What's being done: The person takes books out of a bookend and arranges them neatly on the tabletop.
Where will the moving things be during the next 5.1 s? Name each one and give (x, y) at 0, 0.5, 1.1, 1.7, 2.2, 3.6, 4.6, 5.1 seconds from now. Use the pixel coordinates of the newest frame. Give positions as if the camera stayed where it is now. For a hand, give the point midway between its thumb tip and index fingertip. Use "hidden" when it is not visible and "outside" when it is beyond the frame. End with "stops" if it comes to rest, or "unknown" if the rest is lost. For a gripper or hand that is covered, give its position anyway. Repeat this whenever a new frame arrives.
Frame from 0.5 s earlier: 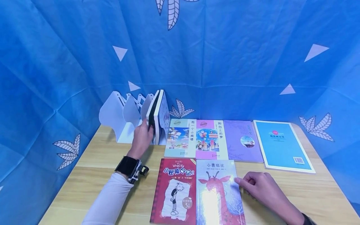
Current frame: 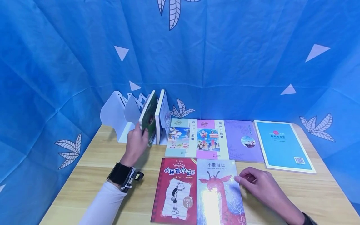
green paperback book: (149, 117) (144, 124) (140, 132) (152, 143) (178, 155) (206, 176) (231, 169) (252, 165)
left hand: (141, 126) (134, 133) (128, 142) (139, 150) (162, 160) (193, 175) (164, 147) (148, 128)
right hand: (233, 178) (232, 174) (230, 172) (228, 170) (224, 168) (219, 174) (246, 168) (265, 163)

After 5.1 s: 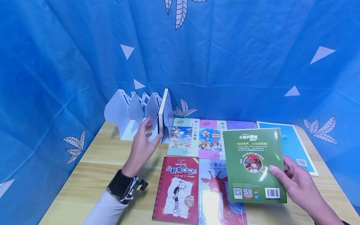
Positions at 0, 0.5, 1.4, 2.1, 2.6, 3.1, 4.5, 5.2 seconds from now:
green paperback book: (254, 166) (266, 172) (272, 191) (266, 195) stops
dark blue paperback book: (164, 115) (164, 115) (164, 114) (164, 113) (164, 112) (163, 112) (149, 131) (175, 150)
left hand: (152, 126) (155, 121) (157, 122) (158, 122) (158, 123) (157, 122) (138, 138) (162, 151)
right hand: (268, 164) (277, 168) (282, 185) (273, 193) (278, 201) (278, 201) (257, 169) (242, 163)

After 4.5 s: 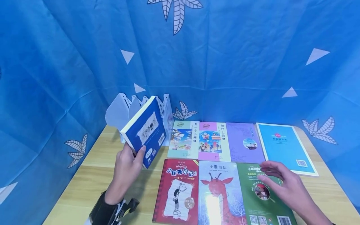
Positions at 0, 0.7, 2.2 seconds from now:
dark blue paperback book: (146, 132) (171, 149) hidden
left hand: (138, 140) (161, 153) unknown
right hand: (257, 170) (241, 164) unknown

